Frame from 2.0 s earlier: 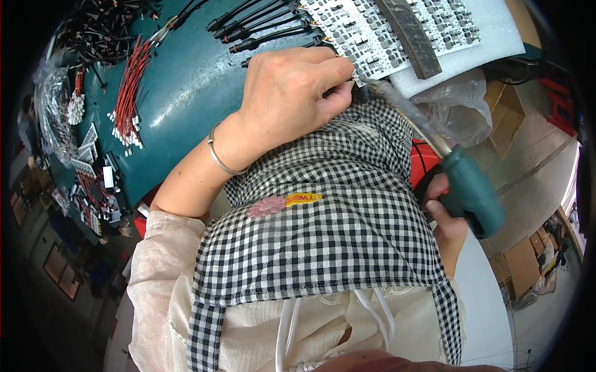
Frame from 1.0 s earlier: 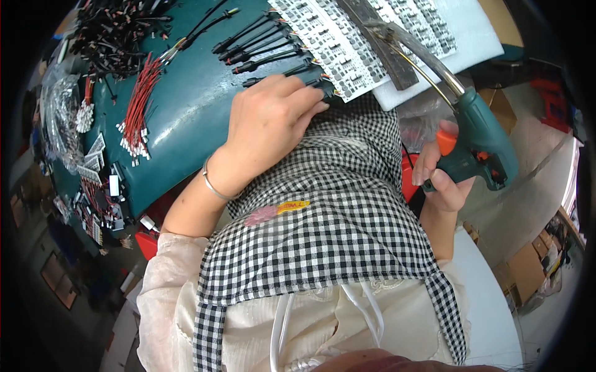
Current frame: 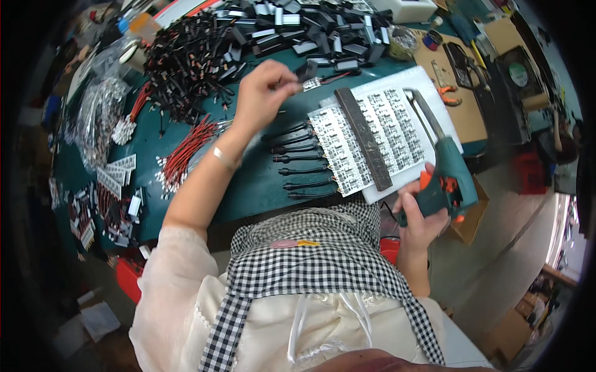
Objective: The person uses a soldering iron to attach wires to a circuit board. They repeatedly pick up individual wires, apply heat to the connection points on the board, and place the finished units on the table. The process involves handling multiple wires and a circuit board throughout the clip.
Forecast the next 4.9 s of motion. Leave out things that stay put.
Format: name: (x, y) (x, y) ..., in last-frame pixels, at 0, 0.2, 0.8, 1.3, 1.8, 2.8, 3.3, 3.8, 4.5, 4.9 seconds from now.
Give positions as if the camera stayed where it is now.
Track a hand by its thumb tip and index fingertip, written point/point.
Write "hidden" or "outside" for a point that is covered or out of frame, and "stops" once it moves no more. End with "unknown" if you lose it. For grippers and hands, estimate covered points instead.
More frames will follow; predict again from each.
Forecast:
green soldering gun: (449, 163) (435, 133) (445, 166) (447, 167) (450, 175) (448, 182) (445, 179) stops
black plastic housing: (306, 71) (324, 130) (385, 191) (391, 193) (395, 203) (392, 211) (389, 210) (388, 210) stops
red and black wire with white plug: hidden hidden hidden hidden (261, 190) (340, 205) (339, 204) (338, 206) (338, 210) (337, 211)
left hand: (297, 88)/(295, 81) (314, 150)/(310, 143) (191, 162)/(188, 157) (177, 171)/(174, 171) (257, 196)/(251, 182) (351, 206)/(350, 207) (350, 204)/(350, 206) (350, 205)/(349, 207) (350, 209)/(348, 210) (350, 213)/(348, 213)
right hand: (405, 194)/(428, 165) (375, 172)/(406, 133) (385, 201)/(421, 161) (393, 203)/(427, 162) (399, 215)/(431, 170) (405, 217)/(427, 178) (403, 216)/(424, 178) (401, 216)/(423, 180) stops

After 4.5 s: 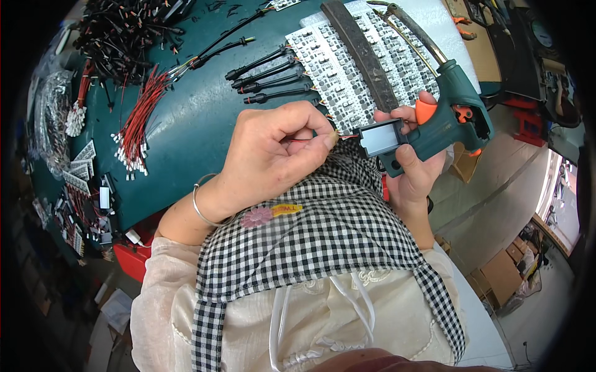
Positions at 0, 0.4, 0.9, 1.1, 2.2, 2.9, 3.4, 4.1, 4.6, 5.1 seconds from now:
green soldering gun: (456, 93) (456, 93) (442, 89) (424, 90) (446, 169) (426, 173) (421, 170) (449, 160) (443, 167) (430, 172)
black plastic housing: (380, 138) (377, 136) (359, 133) (343, 139) hidden hidden hidden hidden hidden hidden
red and black wire with white plug: (307, 139) (307, 142) (329, 127) (335, 129) (304, 127) hidden hidden hidden hidden hidden
left hand: (326, 137)/(323, 138) (327, 142)/(324, 143) (344, 149)/(341, 108) (346, 141)/(345, 120) (311, 123)/(306, 123) (311, 123)/(309, 125) (315, 125)/(308, 129) (312, 123)/(310, 127) (311, 123)/(308, 125) (316, 125)/(313, 127)
right hand: (400, 144)/(422, 92) (399, 146)/(422, 92) (375, 147)/(407, 90) (355, 153)/(392, 92) (430, 211)/(425, 166) (414, 219)/(402, 181) (407, 217)/(401, 179) (434, 213)/(431, 169) (430, 215)/(426, 173) (411, 223)/(413, 187)

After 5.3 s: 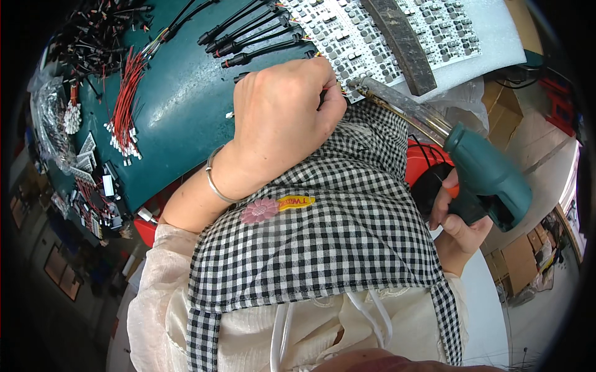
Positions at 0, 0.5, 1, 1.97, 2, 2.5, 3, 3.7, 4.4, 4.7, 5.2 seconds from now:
green soldering gun: (475, 158) (464, 160) (512, 149) (521, 118) (520, 115) (528, 105) (523, 97) (515, 58) (519, 63) (522, 68) (542, 92)
black plastic housing: hidden hidden hidden hidden hidden hidden hidden (402, 85) (422, 142) (412, 179) (424, 116)
red and black wire with white plug: hidden hidden hidden (140, 108) (140, 106) hidden hidden (346, 91) (417, 183) (406, 224) (325, 97)
left hand: (329, 83)/(324, 90) (328, 83)/(323, 90) (329, 83)/(323, 90) (138, 115)/(132, 115) (138, 115)/(132, 116) outside outside (349, 102)/(361, 86) (385, 168)/(410, 167) (359, 193)/(403, 194) (352, 98)/(347, 100)
right hand: (443, 221)/(452, 177) (429, 222)/(452, 178) (478, 219)/(478, 148) (487, 193)/(483, 115) (487, 191)/(482, 113) (491, 183)/(488, 102) (488, 172)/(483, 94) (399, 110)/(461, 41) (475, 141)/(457, 51) (448, 201)/(453, 62) (449, 141)/(493, 67)

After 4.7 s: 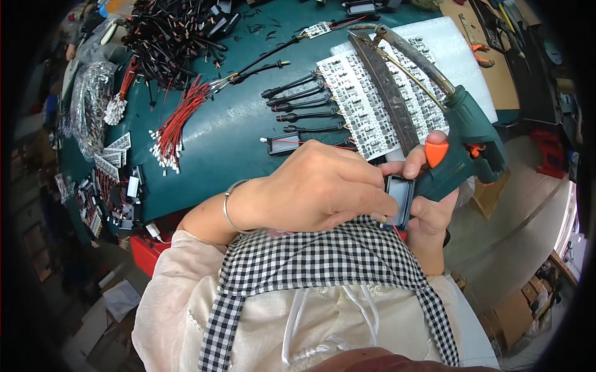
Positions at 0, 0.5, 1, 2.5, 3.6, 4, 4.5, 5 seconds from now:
green soldering gun: (467, 123) (489, 135) (480, 129) (473, 132) (461, 187) (455, 196) (444, 190) (439, 185)
black plastic housing: (398, 200) (407, 166) (402, 165) (382, 168) hidden hidden hidden hidden
red and black wire with white plug: (395, 229) (346, 150) (344, 157) (376, 171) hidden hidden hidden hidden
left hand: (364, 209)/(392, 207) (364, 152)/(361, 152) (359, 159)/(357, 162) (372, 166)/(377, 141) (340, 131)/(334, 130) stops
right hand: (420, 209)/(427, 129) (422, 179)/(457, 129) (417, 177)/(452, 128) (396, 181)/(438, 128) (427, 231)/(437, 186) (431, 242)/(435, 200) (418, 235)/(422, 200) (415, 231)/(422, 202)

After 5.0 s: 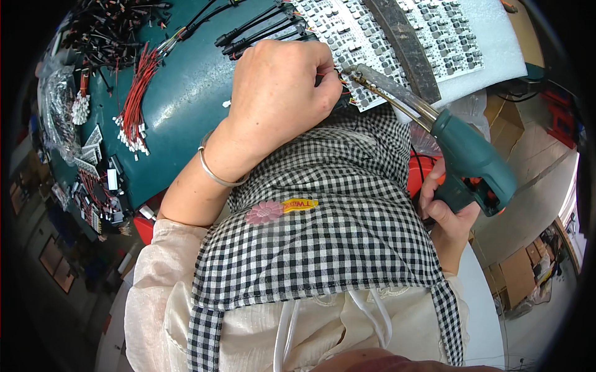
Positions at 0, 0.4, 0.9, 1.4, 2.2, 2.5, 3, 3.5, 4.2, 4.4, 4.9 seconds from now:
green soldering gun: (463, 147) (462, 145) (483, 149) (471, 152) (497, 145) (500, 143) (510, 141) (507, 113) (514, 119) (521, 125) (539, 96)
black plastic housing: hidden hidden hidden hidden hidden hidden (286, 102) (248, 110) stops
black plastic housing: hidden hidden hidden hidden hidden hidden hidden hidden outside outside (428, 112)
red and black wire with white plug: hidden hidden hidden hidden hidden hidden (313, 81) (274, 93) stops
left hand: (326, 71)/(318, 75) (325, 71)/(318, 73) (325, 73)/(319, 73) (329, 75)/(320, 75) (329, 75)/(324, 78) (331, 76)/(326, 76) (286, 88)/(289, 75) (125, 70)/(118, 71) outside outside (397, 123)/(388, 103)
right hand: (430, 207)/(439, 164) (428, 208)/(439, 168) (453, 214)/(458, 156) (439, 217)/(448, 166) (467, 212)/(466, 151) (471, 210)/(468, 143) (474, 204)/(475, 137) (477, 191)/(472, 116) (475, 194)/(474, 116) (471, 181)/(486, 114) (456, 151)/(489, 63)

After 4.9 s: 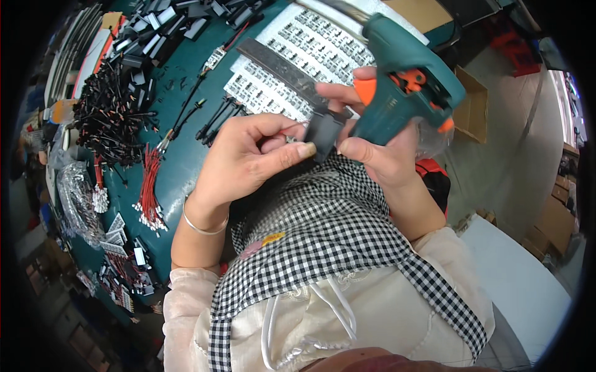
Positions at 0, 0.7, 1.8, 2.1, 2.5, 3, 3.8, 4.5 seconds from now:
green soldering gun: (399, 56) (403, 66) (404, 71) (392, 70) (378, 80) (393, 99) (388, 137) (372, 135)
black plastic housing: (323, 133) (361, 138) (349, 141) (341, 147) (329, 154) hidden hidden hidden
red and black wire with white plug: hidden (324, 150) (318, 148) (297, 153) (334, 156) (263, 135) hidden hidden
left hand: (308, 151)/(303, 141) (306, 157)/(308, 154) (305, 157)/(305, 154) (307, 155)/(301, 132) (318, 161)/(316, 157) (255, 138)/(251, 141) (261, 126)/(257, 128) (262, 128)/(258, 127)
right hand: (343, 146)/(356, 67) (377, 139)/(378, 78) (365, 154)/(376, 83) (355, 161)/(366, 86) (327, 175)/(348, 97) (340, 183)/(359, 112) (379, 205)/(372, 158) (361, 196)/(368, 167)

